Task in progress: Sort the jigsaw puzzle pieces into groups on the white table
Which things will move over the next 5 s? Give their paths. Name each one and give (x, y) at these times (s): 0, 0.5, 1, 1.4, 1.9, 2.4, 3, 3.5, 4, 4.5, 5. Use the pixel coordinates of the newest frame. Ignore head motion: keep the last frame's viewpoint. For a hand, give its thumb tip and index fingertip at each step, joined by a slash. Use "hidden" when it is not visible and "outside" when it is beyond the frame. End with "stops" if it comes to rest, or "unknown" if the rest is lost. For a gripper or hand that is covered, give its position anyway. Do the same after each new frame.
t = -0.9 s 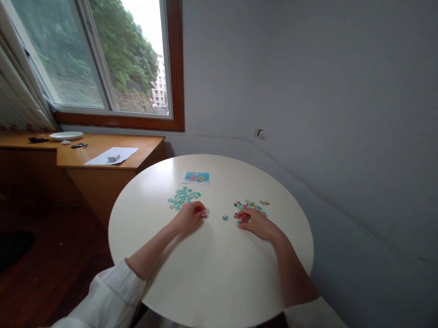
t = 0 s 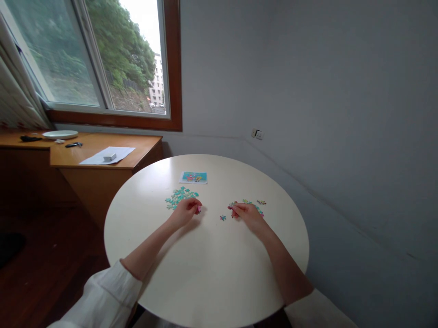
pink jigsaw piece: (199, 209) (201, 209) (202, 211) (204, 220) (203, 221) (202, 221) (201, 220) (201, 219) (201, 220) (201, 220) hidden
magenta and blue jigsaw piece: (230, 207) (226, 210) (225, 212) (220, 223) (218, 230) stops
pink multicolored jigsaw piece: hidden hidden hidden (242, 205) (242, 205) (242, 205) (242, 205) (242, 207) (242, 209) (236, 213) (227, 214)
left hand: (198, 207)/(201, 208) (204, 209)/(203, 206) (204, 210)/(204, 209) (205, 217)/(205, 218) (203, 221)/(205, 223) (203, 221)/(205, 222) (202, 222)/(204, 221) (203, 221)/(203, 221) (204, 227)/(206, 223) (206, 224)/(208, 226) (211, 234)/(220, 231)
right hand: (231, 206)/(233, 216) (227, 209)/(228, 216) (226, 210)/(228, 214) (221, 221)/(223, 226) (220, 229)/(226, 235) (218, 231)/(226, 236) (225, 214)/(230, 221) (241, 212)/(238, 211) (241, 216)/(239, 215) (238, 214)/(237, 215) (227, 215)/(225, 217)

